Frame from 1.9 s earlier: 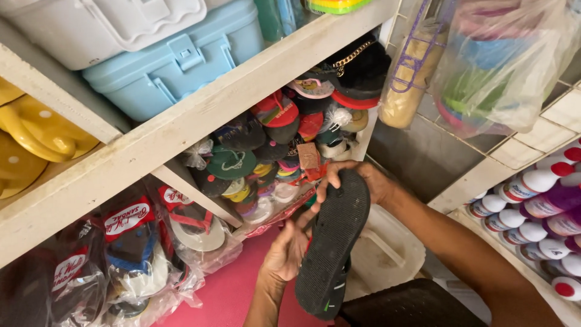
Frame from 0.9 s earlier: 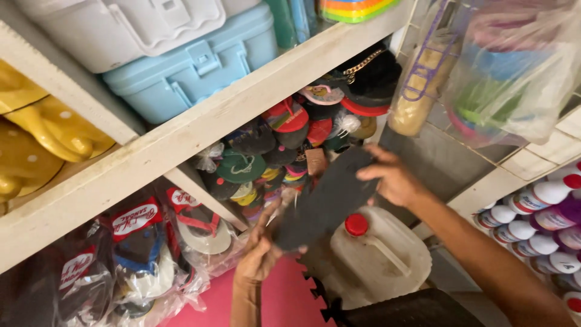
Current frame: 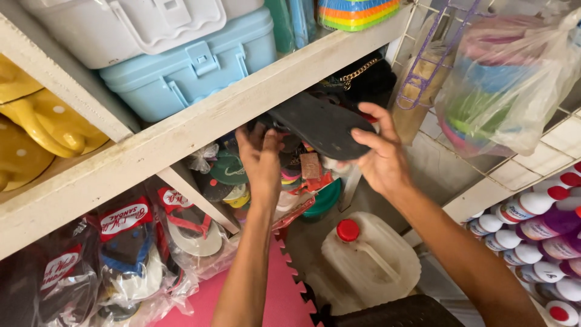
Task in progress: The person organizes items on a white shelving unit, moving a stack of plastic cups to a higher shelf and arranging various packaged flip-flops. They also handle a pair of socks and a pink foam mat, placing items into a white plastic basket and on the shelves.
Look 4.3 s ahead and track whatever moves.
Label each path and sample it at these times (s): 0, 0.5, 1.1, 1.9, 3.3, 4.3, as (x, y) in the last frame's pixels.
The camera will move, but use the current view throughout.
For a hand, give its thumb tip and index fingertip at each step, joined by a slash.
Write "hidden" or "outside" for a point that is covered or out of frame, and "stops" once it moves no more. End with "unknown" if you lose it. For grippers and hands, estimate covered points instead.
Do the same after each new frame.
black flip-flops: (320, 125) (302, 113) (302, 115) (300, 107) hidden hidden
pink foam mat: (254, 292) (254, 292) (254, 292) (254, 292) outside outside
left hand: (271, 133)/(246, 118) (274, 145)/(243, 114) (290, 139)/(275, 112) (288, 159)/(275, 128) outside outside
right hand: (357, 135)/(358, 112) (327, 113)/(330, 103) (322, 117)/(327, 106) (291, 110)/(296, 89) outside outside

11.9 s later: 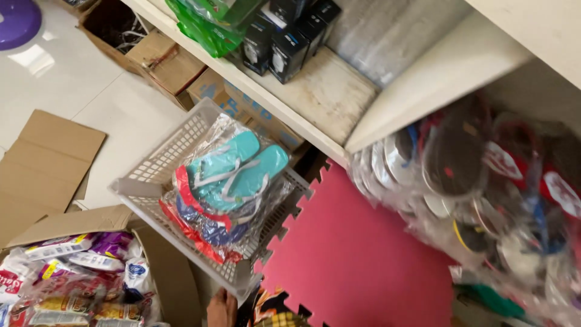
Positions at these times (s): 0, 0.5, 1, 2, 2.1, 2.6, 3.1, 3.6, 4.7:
pink foam mat: (359, 259) (357, 267) (352, 287) (386, 296) stops
bagged turquoise flip-flops: (233, 174) (233, 174) (233, 174) (232, 174) (235, 173) (233, 177) (229, 183) (260, 192) (296, 251)
left hand: (236, 300)/(231, 298) (240, 279)/(229, 267) (262, 270)/(259, 255) (189, 185)/(175, 179) (188, 188)/(180, 180) (180, 182)/(185, 180) (177, 201)/(179, 191) (204, 233)/(213, 219) (219, 252)/(240, 215)

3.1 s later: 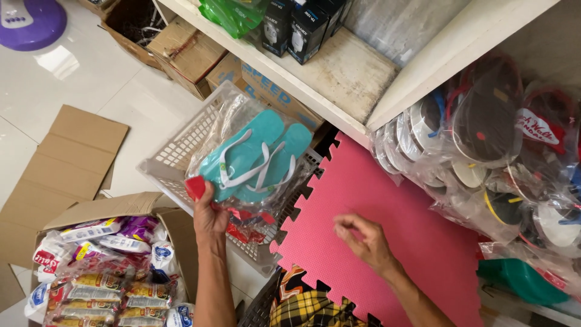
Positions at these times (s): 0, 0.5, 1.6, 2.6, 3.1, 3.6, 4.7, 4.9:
bagged turquoise flip-flops: (254, 162) (286, 166) (330, 216) (315, 255) (320, 235) (348, 229) (324, 221) (326, 219)
left hand: (208, 182)/(208, 173) (237, 210)/(243, 197) (261, 219)/(273, 186) (287, 215)/(287, 196) (275, 211)/(281, 199) (295, 203)/(315, 188) (270, 203)/(272, 204) (278, 207)/(276, 201)
right hand: (338, 230)/(334, 228) (306, 193)/(304, 167) (373, 207)/(363, 190) (389, 273)/(360, 243) (391, 235)/(379, 225) (420, 214)/(407, 212) (382, 208)/(378, 208) (377, 210)/(378, 203)

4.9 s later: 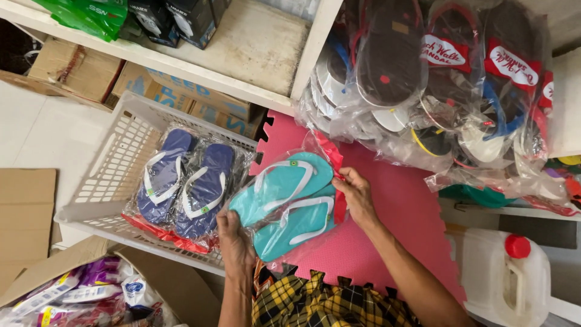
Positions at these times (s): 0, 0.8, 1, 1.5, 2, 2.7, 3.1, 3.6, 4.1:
bagged turquoise flip-flops: (287, 205) (301, 214) (305, 221) (319, 222) (308, 229) (306, 224) (310, 219) stops
left hand: (232, 211)/(231, 204) (239, 221)/(242, 217) (270, 236)/(256, 222) (288, 239)/(290, 221) (284, 256)/(270, 222) (254, 237)/(269, 227) (266, 226)/(282, 214) (274, 212)/(271, 189) (255, 196)/(267, 190)
right hand: (335, 180)/(335, 172) (342, 180)/(339, 172) (344, 184)/(340, 181) (353, 182)/(349, 177) (355, 184)/(345, 172) (364, 171)/(357, 168) (338, 192)/(341, 169) (341, 194)/(343, 175) (353, 189)/(351, 181)

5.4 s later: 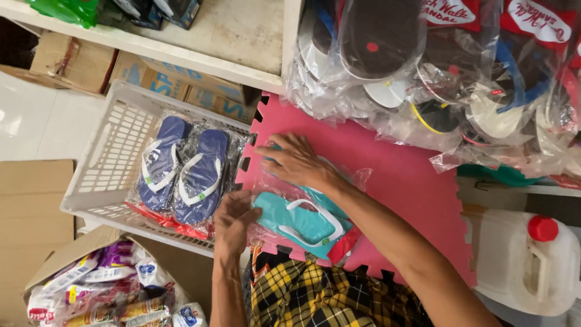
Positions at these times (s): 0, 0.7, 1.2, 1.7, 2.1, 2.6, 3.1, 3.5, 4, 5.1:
bagged turquoise flip-flops: (304, 209) (296, 214) (295, 215) (288, 220) (289, 219) (291, 217) (292, 219) (293, 218) (299, 212) (269, 197)
left hand: (257, 210)/(250, 194) (227, 229)/(209, 220) (261, 256)/(249, 248) (264, 244)/(253, 236) (271, 245)/(253, 231) (268, 243)/(251, 228) (265, 238)/(251, 225) (271, 234)/(252, 222) (277, 232)/(252, 218) (259, 257)/(253, 227)
right hand: (267, 164)/(261, 151) (331, 179)/(334, 171) (333, 190)/(340, 197) (307, 209)/(303, 201) (301, 217)/(291, 210) (296, 211)/(289, 203) (295, 216)/(291, 216) (299, 224)/(288, 206) (333, 202)/(339, 189) (310, 205)/(306, 189)

